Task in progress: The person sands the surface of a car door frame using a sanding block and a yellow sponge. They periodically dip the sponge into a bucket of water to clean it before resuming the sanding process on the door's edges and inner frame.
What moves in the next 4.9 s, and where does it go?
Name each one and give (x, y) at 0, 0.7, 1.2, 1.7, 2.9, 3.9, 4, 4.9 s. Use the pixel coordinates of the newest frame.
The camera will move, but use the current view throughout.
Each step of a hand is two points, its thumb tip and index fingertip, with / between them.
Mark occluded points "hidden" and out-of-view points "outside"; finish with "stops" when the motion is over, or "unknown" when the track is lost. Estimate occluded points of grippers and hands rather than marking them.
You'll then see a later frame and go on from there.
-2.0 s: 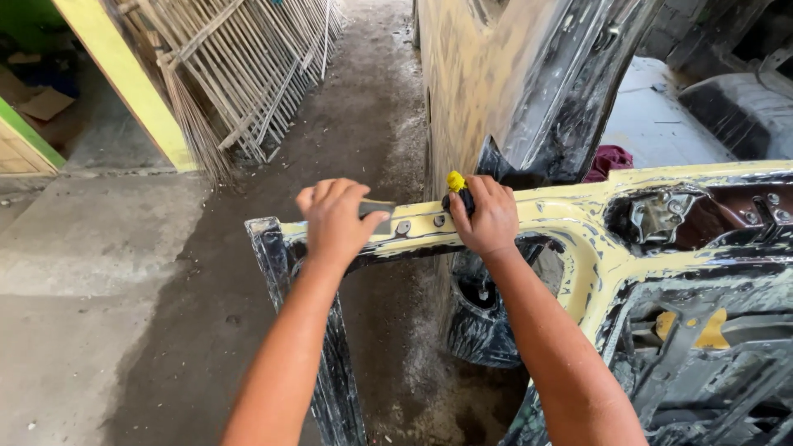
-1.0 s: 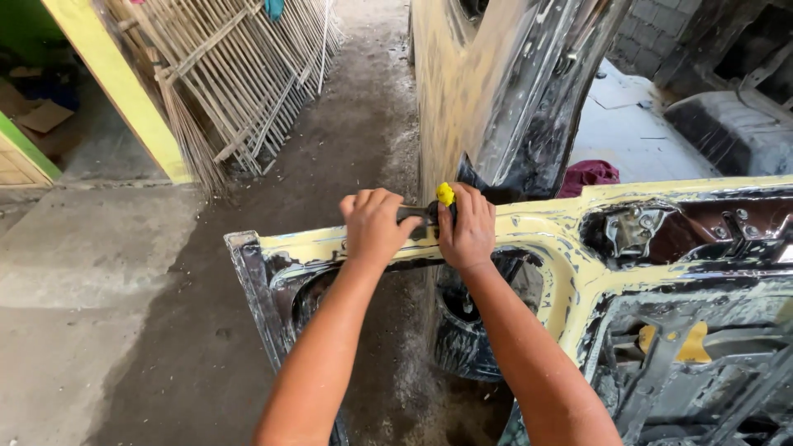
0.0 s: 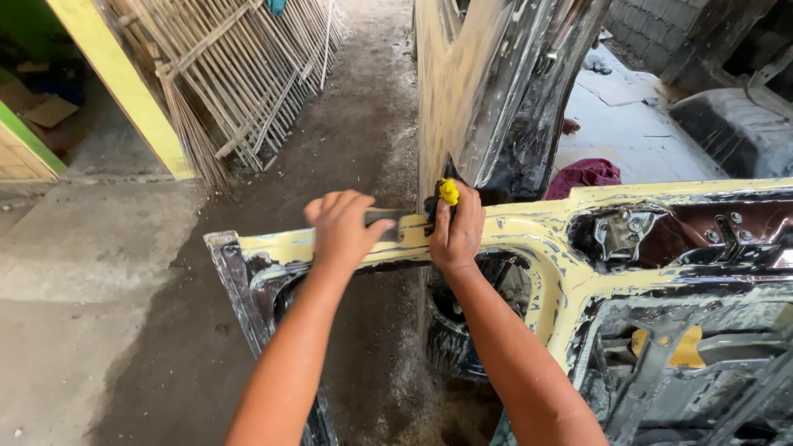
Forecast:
gray sanding block: (380, 224) (316, 236) (305, 240) (436, 238) (324, 252) (547, 260) (518, 243) (558, 274)
yellow and black sponge: (446, 197) (427, 195) (366, 230) (488, 219) (466, 223) (590, 275) (587, 284) (641, 289)
left hand: (392, 224)/(373, 202) (327, 236)/(302, 215) (319, 245)/(307, 240) (444, 281)/(439, 238) (354, 292)/(331, 253) (541, 288)/(557, 257) (523, 275)/(536, 247) (580, 330)/(564, 270)
right hand: (445, 201)/(451, 182) (421, 206)/(431, 184) (374, 243)/(369, 217) (486, 228)/(496, 206) (454, 228)/(474, 222) (581, 285)/(598, 268) (582, 293)/(594, 273) (631, 294)/(647, 278)

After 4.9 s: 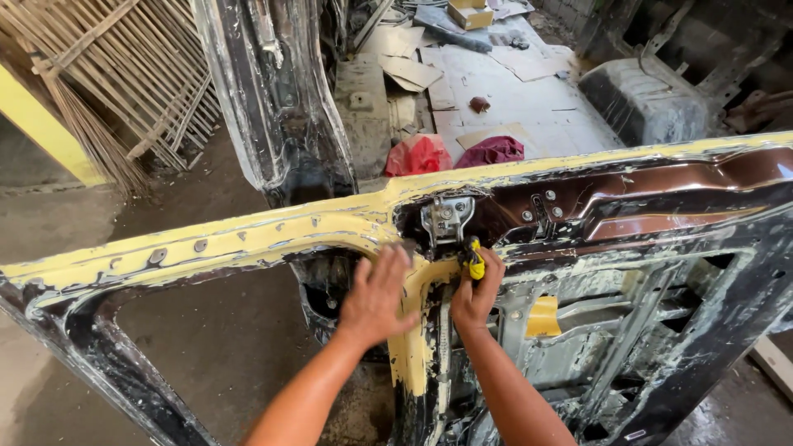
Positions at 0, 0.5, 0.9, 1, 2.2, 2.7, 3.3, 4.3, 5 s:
gray sanding block: (398, 253) (413, 297) (409, 304) (401, 278) (411, 311) (411, 310) (413, 292) (410, 270) (411, 298)
yellow and black sponge: (475, 260) (465, 262) (464, 264) (463, 264) (468, 265) (440, 279) (446, 291) (461, 276) (461, 276)
left hand: (418, 306)/(404, 249) (418, 335)/(419, 291) (401, 338)/(413, 304) (409, 322)/(413, 282) (396, 334)/(414, 314) (393, 334)/(418, 307) (407, 321)/(415, 300) (410, 312)/(415, 276) (424, 334)/(423, 294)
right hand: (469, 266)/(478, 250) (464, 274)/(469, 248) (463, 273)/(469, 249) (464, 274)/(468, 249) (463, 274)/(475, 252) (441, 302)/(444, 265) (455, 305)/(448, 277) (466, 288)/(462, 262) (466, 288)/(462, 262)

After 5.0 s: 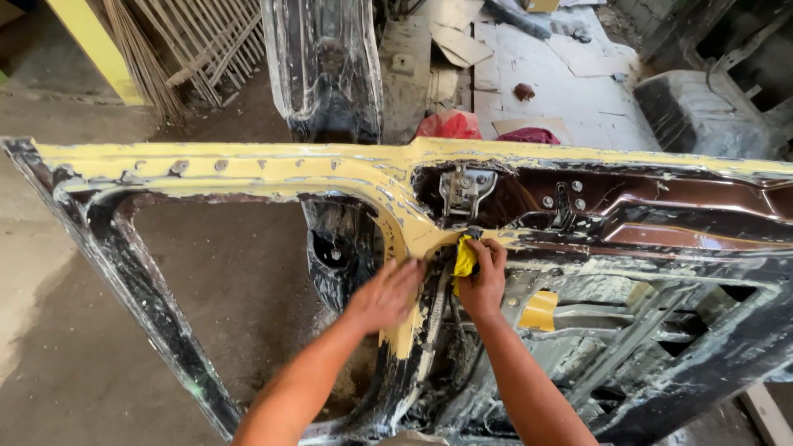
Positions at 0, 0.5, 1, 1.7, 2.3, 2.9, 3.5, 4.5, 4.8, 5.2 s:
gray sanding block: (410, 269) (413, 247) (408, 257) (411, 254) (412, 254) (415, 254) (469, 239) (490, 246) (428, 248) (439, 251)
yellow and black sponge: (465, 256) (466, 253) (463, 254) (465, 255) (466, 258) (501, 263) (503, 262) (519, 262) (532, 261) (527, 262)
left hand: (416, 306)/(423, 267) (411, 289)/(417, 260) (412, 298)/(418, 265) (412, 293)/(422, 259) (418, 296)/(425, 259) (419, 290)/(424, 255) (470, 285)/(474, 248) (482, 286)/(486, 256) (438, 283)/(441, 245) (438, 286)/(451, 252)
right hand: (467, 270)/(469, 242) (468, 268)/(470, 238) (468, 270)/(467, 240) (467, 267)/(470, 240) (469, 273)/(470, 243) (505, 276)/(514, 246) (509, 274)/(514, 245) (524, 273)/(527, 246) (531, 263)/(541, 246) (529, 275)/(537, 245)

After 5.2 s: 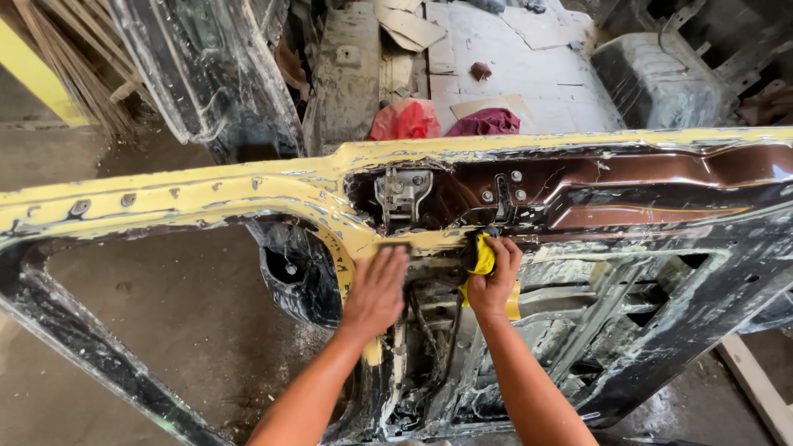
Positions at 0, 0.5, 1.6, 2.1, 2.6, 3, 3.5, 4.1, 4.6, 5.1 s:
gray sanding block: (393, 254) (410, 251) (363, 249) (386, 252) (387, 250) (385, 247) (352, 272) (344, 282) (345, 282) (344, 259)
yellow and black sponge: (481, 256) (480, 259) (477, 256) (479, 255) (479, 256) (477, 257) (382, 249) (305, 221) (337, 245) (321, 211)
left hand: (396, 289)/(405, 253) (407, 287)/(419, 254) (388, 282)/(379, 244) (408, 286)/(395, 249) (409, 286)/(397, 247) (402, 281)/(394, 242) (381, 304)/(350, 269) (364, 293)/(344, 274) (375, 309)/(343, 279) (380, 290)/(340, 257)
right hand: (485, 270)/(488, 239) (485, 273)/(487, 241) (482, 267)/(484, 239) (483, 266)/(485, 237) (482, 267)/(485, 237) (482, 269)/(484, 238) (369, 263)/(368, 233) (318, 235)/(297, 215) (342, 261)/(326, 238) (330, 229)/(313, 199)

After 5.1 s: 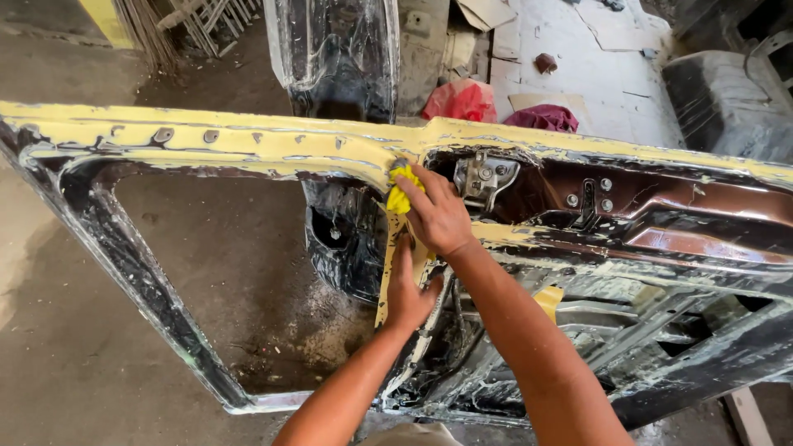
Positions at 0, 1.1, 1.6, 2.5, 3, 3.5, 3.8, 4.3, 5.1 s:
gray sanding block: (405, 240) (397, 258) (396, 267) (407, 228) (402, 224) (402, 232) (400, 217) (397, 224) (400, 228)
yellow and black sponge: (403, 188) (431, 156) (436, 158) (437, 165) stops
left hand: (437, 277)/(402, 237) (427, 290)/(399, 259) (430, 298)/(398, 262) (434, 267)/(406, 229) (438, 258)/(400, 224) (438, 256)/(405, 227) (437, 238)/(401, 209) (434, 236)/(399, 213) (439, 255)/(401, 217)
right hand: (407, 209)/(399, 176) (443, 172)/(439, 140) (440, 172)/(443, 144) (440, 177)/(445, 148) (442, 174)/(445, 147) (439, 177)/(443, 151) stops

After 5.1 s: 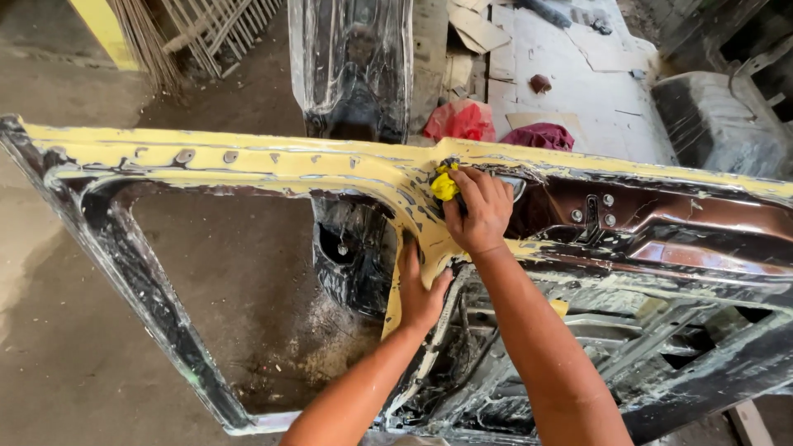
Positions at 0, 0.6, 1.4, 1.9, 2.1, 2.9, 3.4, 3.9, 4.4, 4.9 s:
gray sanding block: (411, 245) (410, 247) (410, 270) (407, 272) (412, 248) (401, 307) (401, 321) (408, 335) (422, 344) (592, 424)
yellow and black sponge: (445, 185) (447, 183) (447, 184) (446, 183) (446, 188) (447, 186) (405, 213) (405, 310) (460, 337) outside
left hand: (450, 271)/(411, 235) (446, 272)/(412, 246) (442, 286)/(409, 260) (439, 289)/(406, 266) (441, 266)/(412, 243) (430, 320)/(405, 299) (422, 330)/(401, 305) (405, 334)/(403, 331) (417, 348)/(420, 343) (587, 427)/(597, 427)
right hand: (450, 197)/(452, 170) (451, 195)/(454, 169) (450, 197)/(454, 172) (450, 198)/(453, 171) (451, 199)/(453, 172) (451, 198)/(454, 172) (420, 215)/(404, 200) (419, 313)/(412, 302) (469, 323)/(461, 327) outside

